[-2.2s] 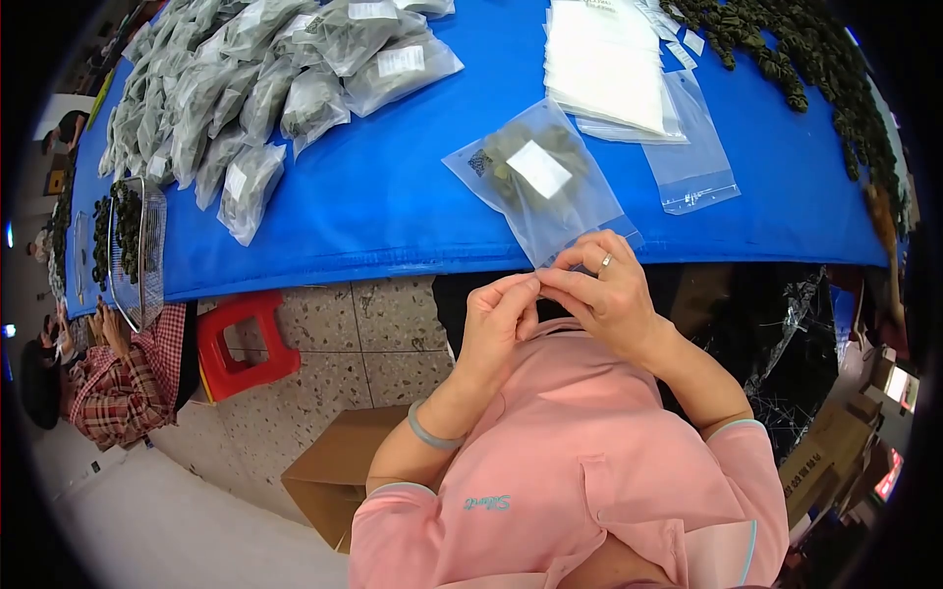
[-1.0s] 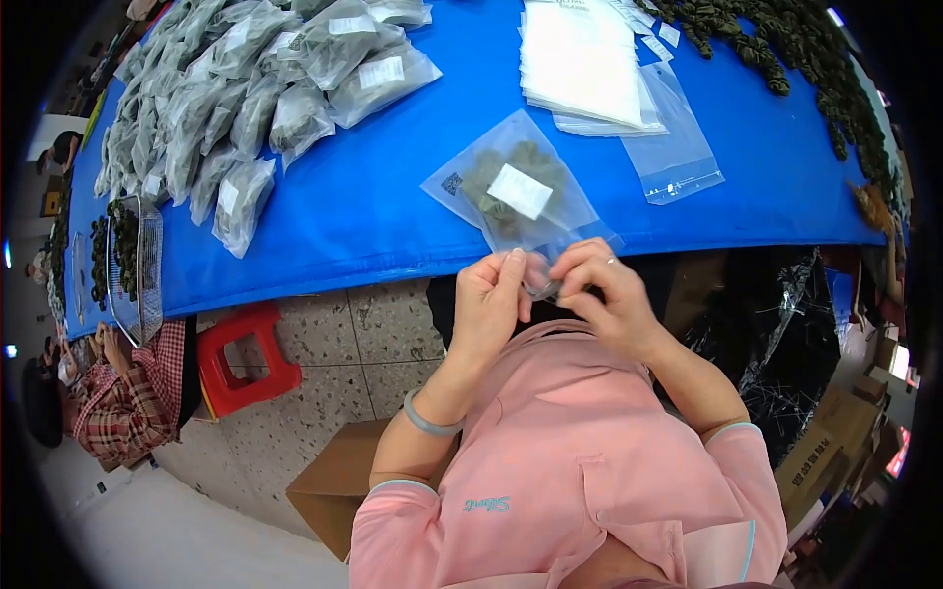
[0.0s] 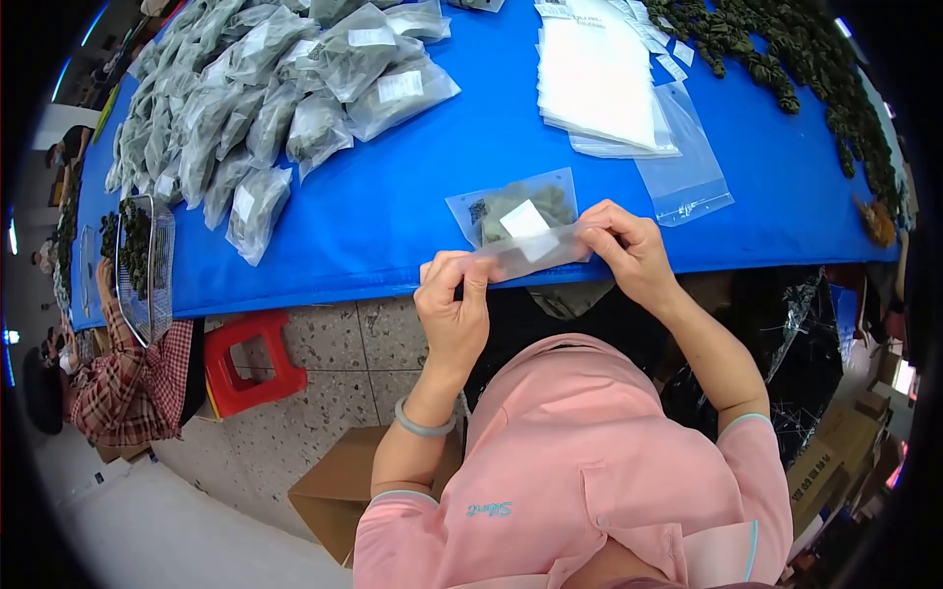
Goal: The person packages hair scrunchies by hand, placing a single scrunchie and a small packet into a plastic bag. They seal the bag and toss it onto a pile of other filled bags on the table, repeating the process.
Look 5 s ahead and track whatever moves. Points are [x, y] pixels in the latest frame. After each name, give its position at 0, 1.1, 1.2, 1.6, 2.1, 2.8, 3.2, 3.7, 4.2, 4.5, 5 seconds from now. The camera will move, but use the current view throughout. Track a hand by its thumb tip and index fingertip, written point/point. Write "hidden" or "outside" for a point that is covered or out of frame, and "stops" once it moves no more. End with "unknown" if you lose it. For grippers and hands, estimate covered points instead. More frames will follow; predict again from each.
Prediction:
clear plastic bag with scrunchie and packet: [519, 224] [521, 231] [511, 222] [360, 106] [253, 42] [273, 36] stops
clear plastic bag: hidden hidden hidden hidden hidden hidden [596, 49] outside [594, 168] [580, 160] [556, 159]
dark green scrunchie: hidden hidden hidden [777, 78] [777, 78] [777, 78] [776, 74] [776, 80] [672, 193] [605, 253] [650, 183]
left hand: [488, 263]/[492, 265] [540, 248]/[515, 215] [572, 262]/[558, 214] [399, 123]/[366, 82] [260, 38]/[227, 35] [569, 50]/[577, 36] [572, 42]/[576, 41] outside [584, 214]/[591, 207] [572, 214]/[577, 211] [562, 202]/[562, 200]
right hand: [578, 241]/[578, 244] [573, 251]/[560, 220] [570, 265]/[553, 231] [711, 78]/[709, 66] [700, 53]/[697, 38] [731, 50]/[732, 27] [740, 57]/[745, 41] [792, 96]/[791, 89] [694, 221]/[704, 179] [640, 262]/[624, 247] [686, 207]/[681, 174]

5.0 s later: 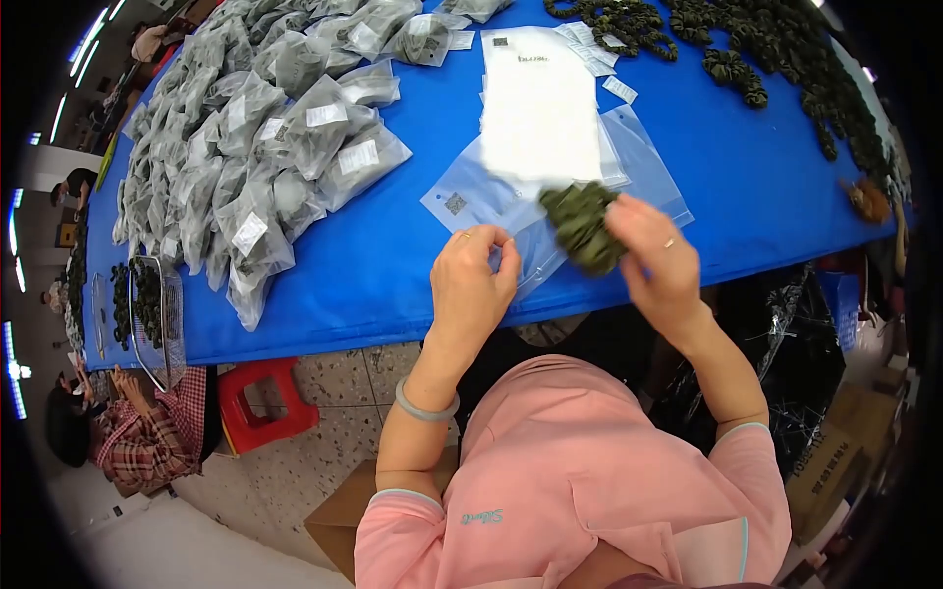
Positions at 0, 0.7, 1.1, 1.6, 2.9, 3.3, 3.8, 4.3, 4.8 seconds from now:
clear plastic bag: [494, 214] [456, 188] [434, 178] [376, 215] [437, 219] [457, 242] [467, 247] [489, 267] [480, 257]
dark green scrunchie: [582, 225] [513, 251] [457, 229] [382, 218] [428, 206] [450, 230] [457, 237] [485, 249] [482, 248]
small white packet: hidden hidden hidden hidden [427, 201] [449, 228] [454, 238] [481, 251] [477, 255]
left hand: [504, 253]/[502, 251] [488, 249]/[484, 247] [449, 254]/[436, 250] [437, 284]/[428, 282] [444, 284]/[441, 300] [457, 307]/[470, 325] [456, 316]/[473, 330] [436, 322]/[444, 320] [456, 311]/[459, 310]
right hand: [623, 243]/[605, 215] [530, 275]/[509, 246] [487, 257]/[463, 229] [422, 240]/[392, 206] [479, 231]/[477, 190] [494, 300]/[492, 291] [477, 335]/[470, 338] [807, 329]/[815, 312] [541, 286]/[537, 283]

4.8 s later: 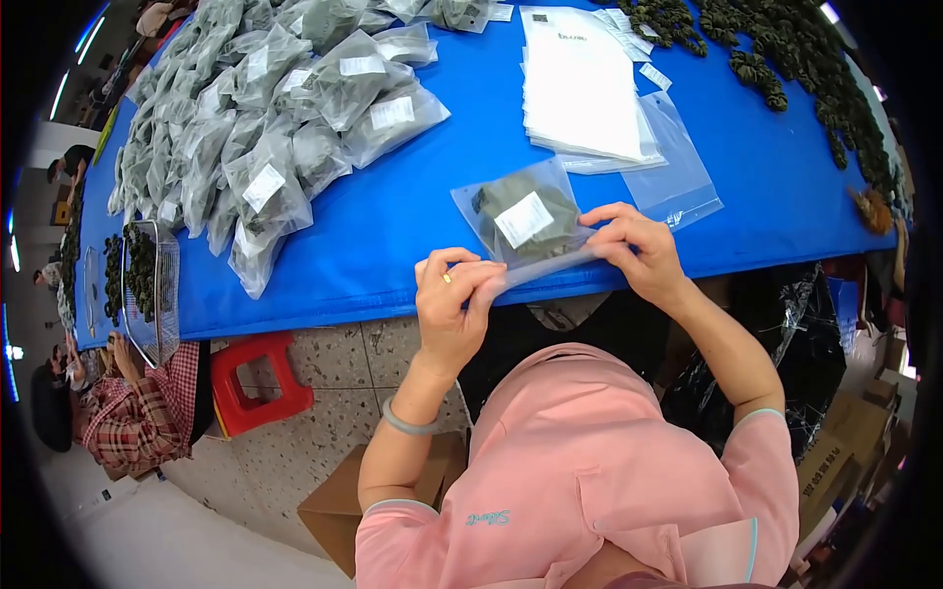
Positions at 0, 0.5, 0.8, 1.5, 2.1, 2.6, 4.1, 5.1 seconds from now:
clear plastic bag: [523, 224] [526, 236] [532, 235] [311, 90] [248, 97] stops
dark green scrunchie: [525, 215] [526, 230] [532, 231] [310, 93] hidden hidden hidden hidden
small white packet: [523, 219] [528, 239] [533, 247] [350, 150] [238, 106] stops
clear plastic bag: hidden hidden hidden hidden hidden [601, 57] [538, 152] [513, 223]
dark green scrunchie: [757, 77] [757, 77] [757, 77] [757, 77] [757, 77] [768, 80] [712, 96] [609, 193]
left hand: [498, 279]/[501, 277] [480, 263]/[486, 286] [485, 255]/[473, 247] [329, 126]/[297, 75] [437, 75]/[419, 21] [575, 82]/[583, 54] [556, 224]/[554, 218] [545, 241]/[544, 234]
right hand: [587, 257]/[584, 254] [581, 227]/[582, 233] [586, 230]/[590, 211] [659, 85]/[656, 72] [695, 43]/[700, 31] [738, 58]/[731, 50] [733, 93]/[723, 76] [628, 237]/[627, 186]

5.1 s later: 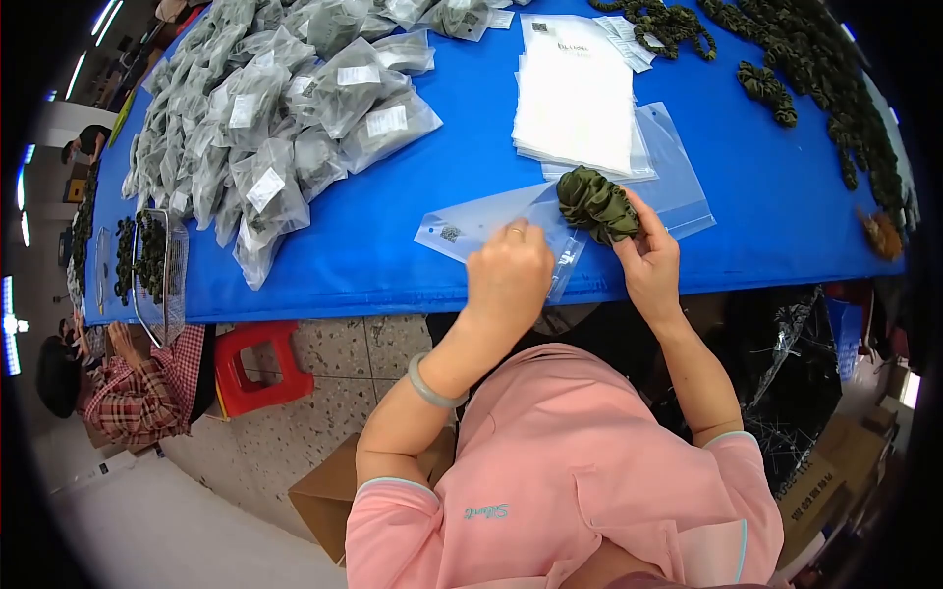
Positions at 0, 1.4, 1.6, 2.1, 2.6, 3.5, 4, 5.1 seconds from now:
clear plastic bag: [494, 233] [457, 150] [457, 144] [437, 186] [433, 209] [447, 218] [470, 226] [470, 226]
dark green scrunchie: [597, 205] [460, 205] [457, 193] [440, 183] [428, 194] [436, 207] [454, 205] [471, 222]
small white packet: hidden [479, 192] [473, 188] [458, 176] [445, 191] [454, 190] [470, 190] [497, 227]
thin adhesive backing strip: hidden hidden hidden hidden hidden [492, 270] [621, 237] hidden
left hand: [525, 251]/[524, 244] [429, 247]/[415, 229] [424, 232]/[422, 226] [433, 267]/[434, 271] [433, 294]/[433, 299] [444, 301]/[456, 310] [444, 297]/[464, 300] [424, 263]/[433, 282]
right hand: [608, 252]/[609, 201] [497, 222]/[477, 196] [487, 208]/[469, 182] [481, 197]/[478, 158] [476, 198]/[492, 188] [466, 304]/[458, 300] [678, 230]/[676, 226] [517, 222]/[524, 236]

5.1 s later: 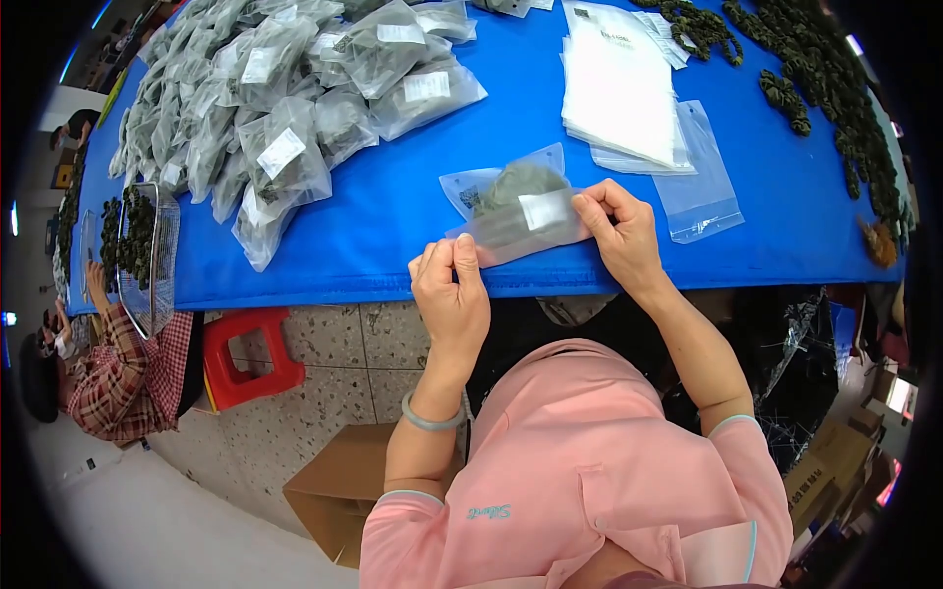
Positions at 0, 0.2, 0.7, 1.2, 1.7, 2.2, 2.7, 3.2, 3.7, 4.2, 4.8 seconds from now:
clear plastic bag: [514, 206] [515, 209] [505, 200] [352, 42] [271, 58] stops
dark green scrunchie: [520, 202] [520, 206] [513, 198] [371, 18] hidden hidden hidden hidden hidden hidden hidden
small white packet: [545, 209] [548, 213] [540, 216] [364, 46] [259, 66] stops
clear plastic bag: hidden hidden hidden hidden hidden [628, 75] [627, 73] [613, 53] [537, 162] [530, 159] [501, 127]
dark green scrunchie: [785, 102] [785, 102] [785, 102] [785, 102] [785, 102] [785, 102] [791, 108] [783, 85] [596, 226] [605, 195] [530, 147]
small white packet: hidden hidden hidden hidden hidden hidden hidden hidden [602, 233] [595, 187] [526, 143]
left hand: [470, 243]/[478, 264] [472, 238]/[477, 265] [530, 235]/[501, 196] [386, 68]/[362, 9] [563, 22]/outside [602, 70]/[612, 58] [597, 68]/[601, 65] [597, 55]/[595, 54] [548, 202]/[546, 198] [565, 200]/[565, 192] [494, 194]/[485, 191]
right hand: [573, 204]/[578, 220] [575, 205]/[582, 217] [572, 224]/[551, 198] [705, 80]/[699, 70] [690, 53]/[685, 42] [696, 40]/[692, 25] [773, 110]/[772, 88] [794, 93]/[795, 81] [623, 257]/[610, 235] [608, 229]/[594, 206] [548, 174]/[529, 139]

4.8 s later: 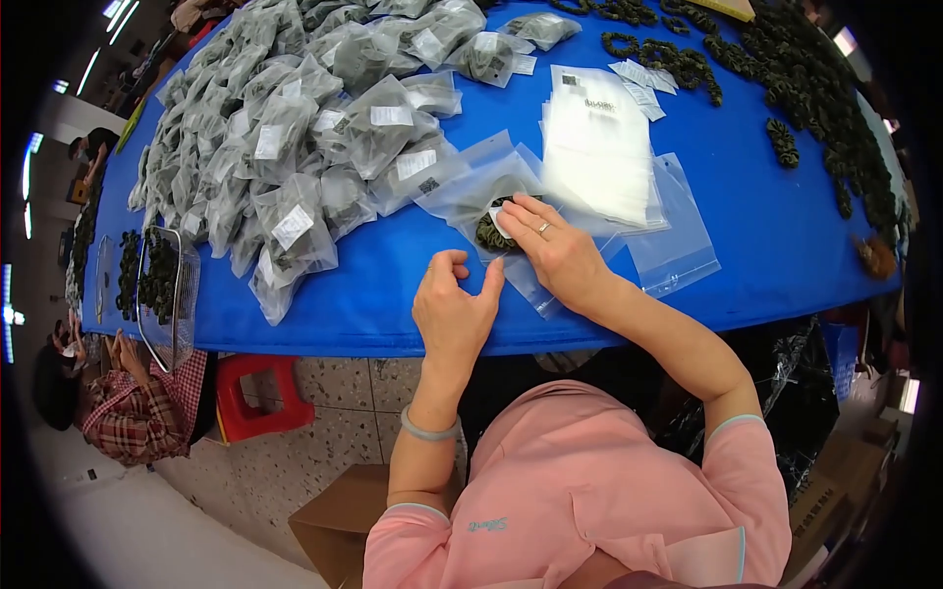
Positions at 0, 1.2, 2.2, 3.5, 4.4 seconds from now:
clear plastic bag: [479, 206] [446, 243] [460, 251] [466, 241] [467, 264]
dark green scrunchie: [504, 224] [459, 239] [456, 244] [461, 233] [463, 252]
small white packet: [501, 221] hidden [445, 252] [451, 249] [461, 263]
empty clear plastic bag: [528, 169] [528, 169] [595, 153] [602, 143] [598, 150]
left hand: [474, 267]/[466, 265] [477, 278]/[482, 260] [461, 261]/[446, 246] [463, 295]/[453, 313] [474, 320]/[468, 344]
right hand: [521, 247]/[502, 217] [490, 293]/[474, 269] [629, 111]/[639, 83] [601, 93]/[604, 60] [495, 260]/[498, 232]

